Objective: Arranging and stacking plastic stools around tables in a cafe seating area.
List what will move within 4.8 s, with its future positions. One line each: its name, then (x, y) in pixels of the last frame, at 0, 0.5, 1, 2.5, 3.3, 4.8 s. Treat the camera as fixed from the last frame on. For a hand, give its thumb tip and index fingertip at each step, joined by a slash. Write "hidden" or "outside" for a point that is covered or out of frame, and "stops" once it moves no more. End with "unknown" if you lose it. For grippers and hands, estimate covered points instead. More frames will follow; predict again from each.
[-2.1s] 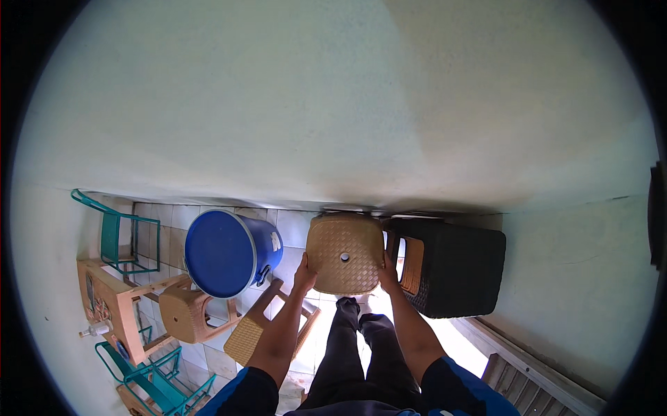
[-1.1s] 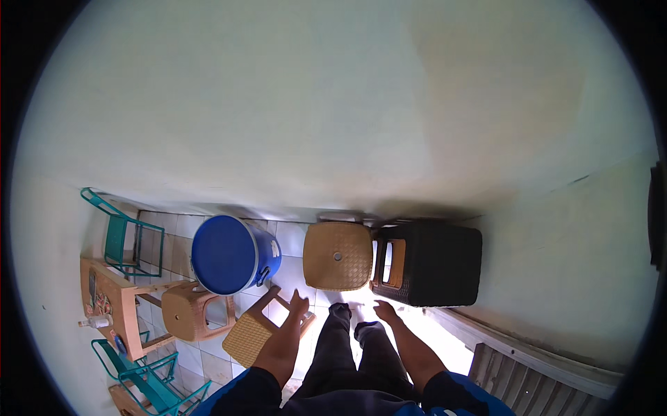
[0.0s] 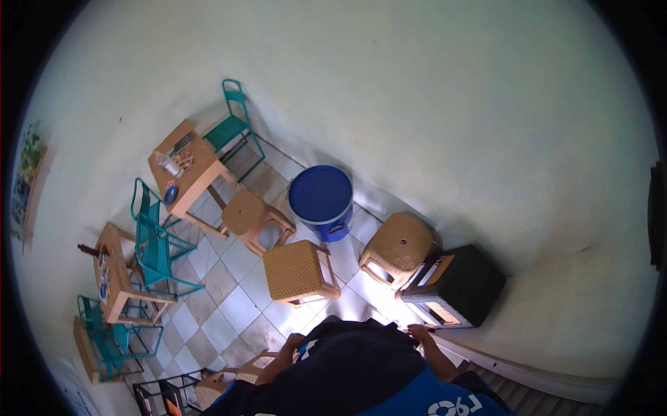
left hand: (307, 338)/(308, 339) (291, 356)/(295, 357) (295, 385)/(299, 384) (232, 370)/(236, 372) (209, 370)/(210, 371) (162, 386)/(164, 385)
right hand: (408, 333)/(406, 330) (372, 319)/(373, 319) (318, 307)/(319, 308) (213, 297)/(217, 297) (167, 304)/(170, 305) (128, 344)/(131, 346)

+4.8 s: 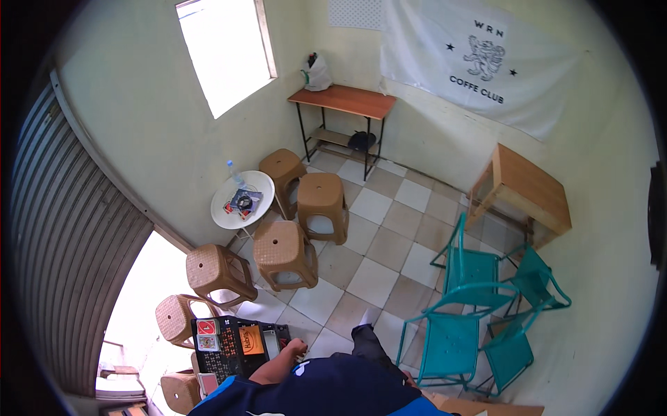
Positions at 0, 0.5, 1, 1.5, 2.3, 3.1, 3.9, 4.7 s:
left hand: (307, 349)/(307, 350) (326, 292)/(327, 292) (329, 273)/(328, 275) (330, 216)/(331, 217) (346, 210)/(348, 212) (372, 208)/(374, 209) (323, 225)/(327, 228) (315, 223)/(318, 223)
right hand: (402, 376)/(397, 375) (412, 297)/(411, 298) (414, 270)/(412, 274) (412, 209)/(411, 212) (375, 160)/(375, 163) (349, 165)/(351, 169) (321, 180)/(326, 185) (321, 180)/(323, 189)

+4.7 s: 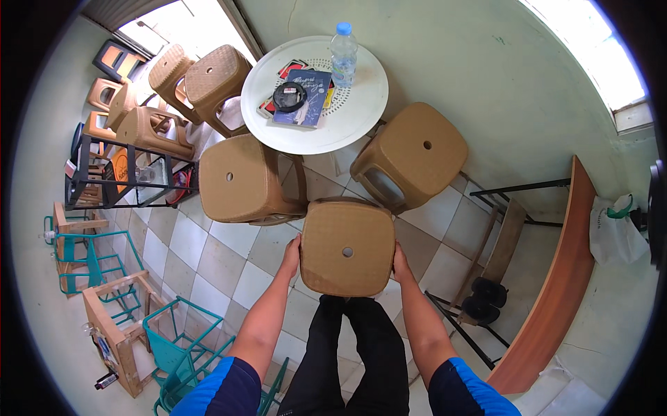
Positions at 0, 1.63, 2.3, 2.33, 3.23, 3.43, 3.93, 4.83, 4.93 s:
tan woven-pattern plastic stool: (347, 250) (301, 346) outside outside (145, 395) (134, 388) (104, 354) (67, 293) (63, 291)
left hand: (299, 236)/(308, 237) (214, 336)/(231, 328) outside/(213, 405) outside/(214, 408) (151, 406)/(151, 396) (141, 403)/(140, 393) (120, 379)/(122, 373) (80, 324)/(79, 317) (74, 321)/(74, 314)
right hand: (398, 241)/(386, 242) (415, 305)/(384, 303) (270, 390)/(264, 383) (261, 397)/(257, 389) (108, 353)/(122, 362) (102, 340)/(115, 349) (76, 301)/(87, 313) (55, 250)/(59, 258) (53, 249)/(57, 257)

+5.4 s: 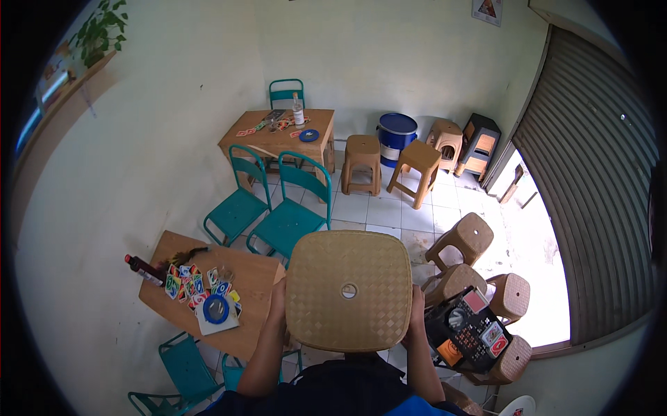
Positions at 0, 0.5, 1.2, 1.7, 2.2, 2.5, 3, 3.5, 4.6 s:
tan woven-pattern plastic stool: (349, 290) (375, 231) (408, 176) (438, 156) (460, 144) (467, 134) (469, 122) (471, 117) (461, 104)
left hand: (290, 280)/(300, 278) (324, 215)/(334, 218) (375, 156)/(379, 159) (411, 135)/(415, 141) (436, 122)/(439, 128) (443, 115)/(446, 121) (447, 108)/(448, 113) (450, 103)/(452, 107) (445, 95)/(446, 99)
right hand: (413, 286)/(402, 289) (430, 230)/(419, 235) (450, 185)/(443, 187) (472, 170)/(467, 171) (492, 157)/(486, 159) (496, 145)/(489, 146) (495, 130)/(489, 131) (492, 122)/(491, 124) (480, 106)/(476, 108)

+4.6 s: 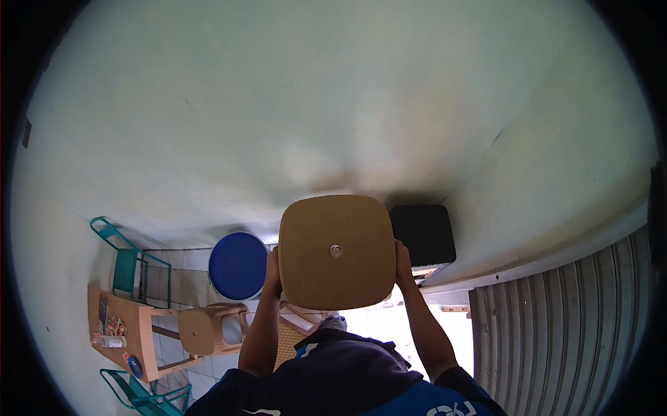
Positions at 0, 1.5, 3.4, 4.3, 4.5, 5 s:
left hand: (282, 248)/(291, 249) (300, 247)/(308, 251) (305, 352)/(307, 354) (351, 400)/(352, 400) (357, 405)/(359, 404) outside
right hand: (394, 242)/(384, 244) (371, 241)/(364, 246) (391, 325)/(391, 327) (384, 315)/(384, 316) (369, 315)/(368, 313) (340, 351)/(339, 350)

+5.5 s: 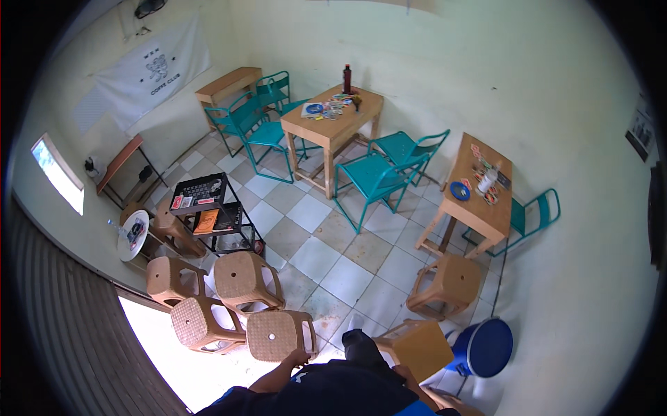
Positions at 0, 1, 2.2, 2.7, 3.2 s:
left hand: (309, 360)/(309, 362) (300, 296)/(298, 297) (276, 232)/(275, 237) (259, 218)/(260, 220) (240, 211)/(240, 212)
right hand: (390, 374)/(392, 372) (378, 272)/(378, 274) (324, 180)/(325, 183) (285, 162)/(286, 165) (259, 154)/(261, 157)

